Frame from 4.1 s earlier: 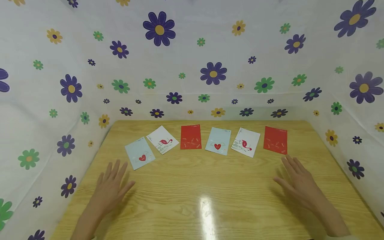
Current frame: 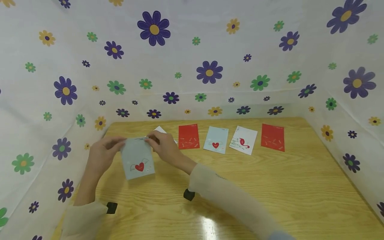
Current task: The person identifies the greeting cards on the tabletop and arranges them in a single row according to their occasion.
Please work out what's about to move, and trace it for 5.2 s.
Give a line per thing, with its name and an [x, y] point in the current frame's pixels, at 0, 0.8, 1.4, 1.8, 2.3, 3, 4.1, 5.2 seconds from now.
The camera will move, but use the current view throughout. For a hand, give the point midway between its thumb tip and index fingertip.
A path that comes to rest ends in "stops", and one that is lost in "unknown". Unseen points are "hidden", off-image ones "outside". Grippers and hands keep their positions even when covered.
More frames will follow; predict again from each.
light blue card with red heart: [137, 158] [146, 170] [148, 184] [150, 190] [150, 192] [151, 193] stops
left hand: [128, 140] [135, 146] [142, 160] [145, 167] [145, 169] [146, 171] [147, 173] [147, 174]
right hand: [148, 140] [159, 147] [162, 162] [164, 170] [164, 173] stops

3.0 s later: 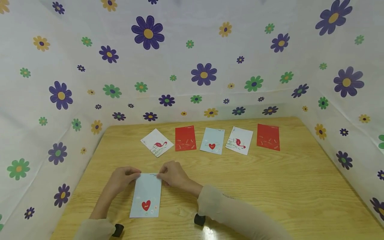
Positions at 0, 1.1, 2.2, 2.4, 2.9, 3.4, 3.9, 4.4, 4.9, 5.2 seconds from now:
light blue card with red heart: [146, 195] [146, 196] [147, 197] [148, 198] [152, 197] stops
left hand: [143, 173] [144, 176] [144, 176] [144, 176] [143, 170] [150, 158] [162, 145] [173, 134] [186, 128] [191, 127]
right hand: [160, 176] [161, 175] [162, 175] [161, 174] [162, 174] [175, 164] [192, 152] [207, 138] [220, 130] [223, 130]

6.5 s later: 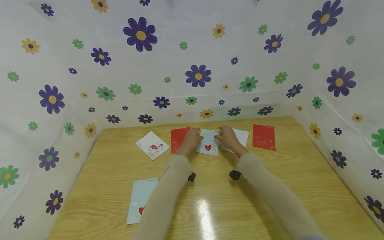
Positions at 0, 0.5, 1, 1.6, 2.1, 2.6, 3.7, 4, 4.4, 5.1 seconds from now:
light blue card with red heart: [208, 142] [208, 142] [208, 142] [205, 146] [208, 152] [205, 158] [188, 174] [185, 179] [181, 185] [177, 192]
left hand: [202, 132] [205, 136] [203, 133] [200, 129] [200, 133] [195, 138] [179, 153] [175, 157] [171, 163] [167, 170]
right hand: [217, 132] [215, 134] [214, 134] [215, 131] [217, 134] [214, 138] [199, 153] [195, 157] [191, 162] [187, 169]

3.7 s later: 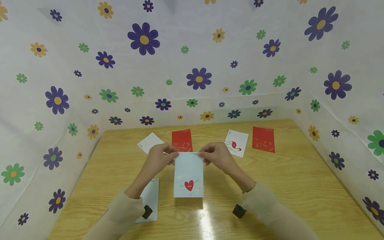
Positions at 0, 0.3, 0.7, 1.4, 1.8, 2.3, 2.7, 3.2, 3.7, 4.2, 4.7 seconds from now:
light blue card with red heart: [188, 174] [185, 179] [181, 184] [178, 192] [177, 192] [175, 193] stops
left hand: [179, 153] [176, 157] [172, 163] [168, 170] [168, 172] [167, 174] [167, 175] [166, 176] [166, 176] [166, 176] [163, 168]
right hand: [200, 154] [196, 158] [191, 162] [187, 169] [186, 171] [184, 173] [184, 174] [184, 174] [184, 174] [183, 174] [183, 170]

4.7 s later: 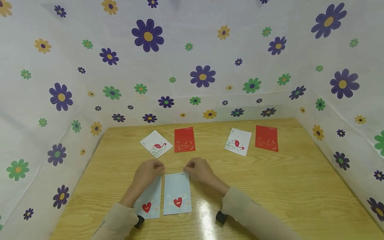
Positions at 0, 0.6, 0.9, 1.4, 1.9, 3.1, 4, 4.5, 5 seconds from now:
red card with gold pattern: [185, 140] [185, 140] [185, 140] [185, 140] [185, 140] [185, 141] [186, 132] [191, 130] [198, 142]
left hand: [165, 166] [167, 144] [171, 134] [176, 131] [181, 134] [182, 133] [179, 120] [183, 115] [190, 124]
right hand: [186, 168] [192, 144] [194, 134] [193, 130] [190, 132] [190, 135] [195, 120] [201, 116] [208, 125]

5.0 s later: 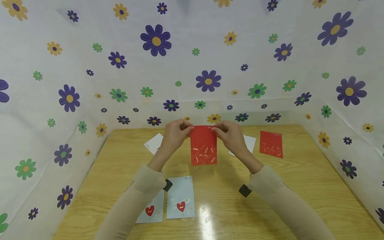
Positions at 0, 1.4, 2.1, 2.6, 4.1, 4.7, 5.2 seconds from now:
red card with gold pattern: [203, 145] [212, 176] [214, 188] [212, 190] stops
left hand: [195, 128] [201, 155] [203, 166] [202, 170] [200, 171] stops
right hand: [213, 128] [220, 155] [220, 166] [219, 169] stops

